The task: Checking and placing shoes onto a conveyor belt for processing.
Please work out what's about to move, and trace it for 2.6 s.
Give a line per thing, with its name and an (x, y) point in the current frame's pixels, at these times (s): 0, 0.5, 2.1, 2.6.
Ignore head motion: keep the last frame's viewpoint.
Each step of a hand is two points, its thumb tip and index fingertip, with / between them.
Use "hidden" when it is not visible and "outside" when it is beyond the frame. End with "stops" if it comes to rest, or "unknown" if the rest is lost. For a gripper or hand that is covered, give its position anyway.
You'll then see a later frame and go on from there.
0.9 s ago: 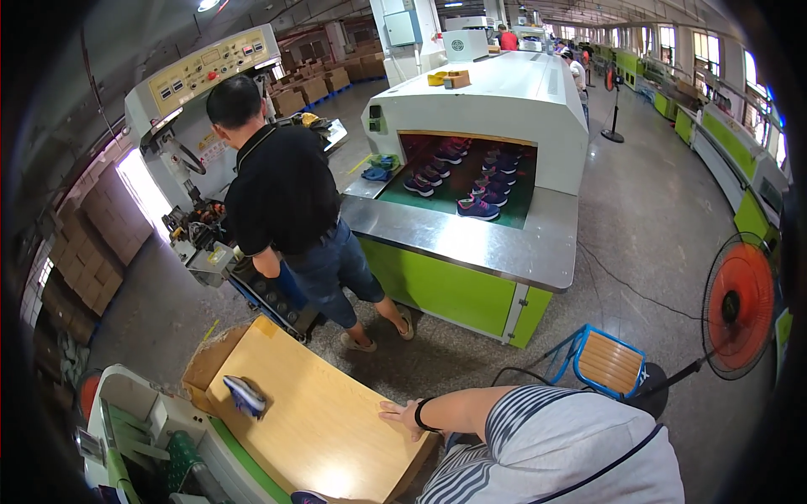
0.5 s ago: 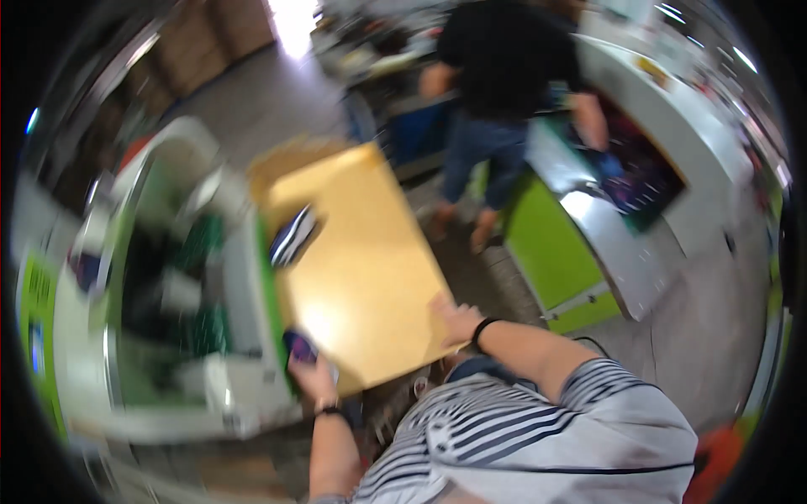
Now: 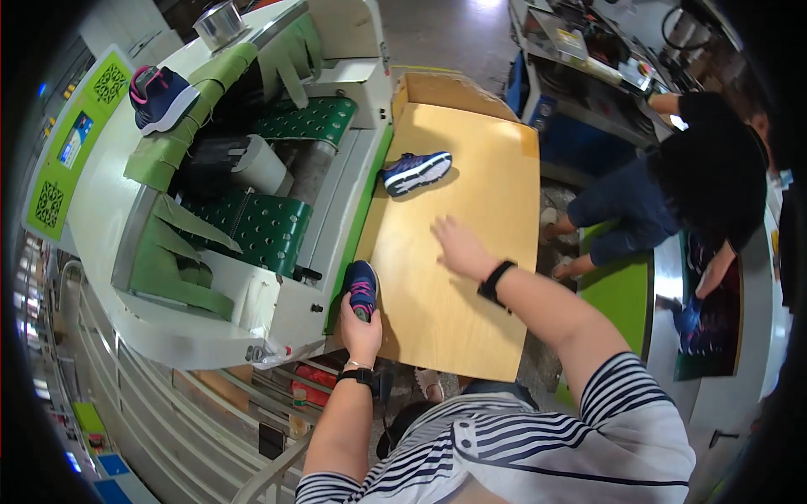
navy sneaker with pink laces: (416, 173) (432, 191) (385, 280) (386, 279)
navy sneaker with pink laces: (362, 291) (365, 291) (350, 259) (352, 258)
left hand: (373, 310)/(345, 293) (378, 313)/(352, 294) (387, 278)/(371, 255) (388, 276)/(371, 253)
right hand: (440, 253)/(436, 231) (452, 217)/(462, 205) (467, 366)/(470, 320) (464, 367)/(468, 319)

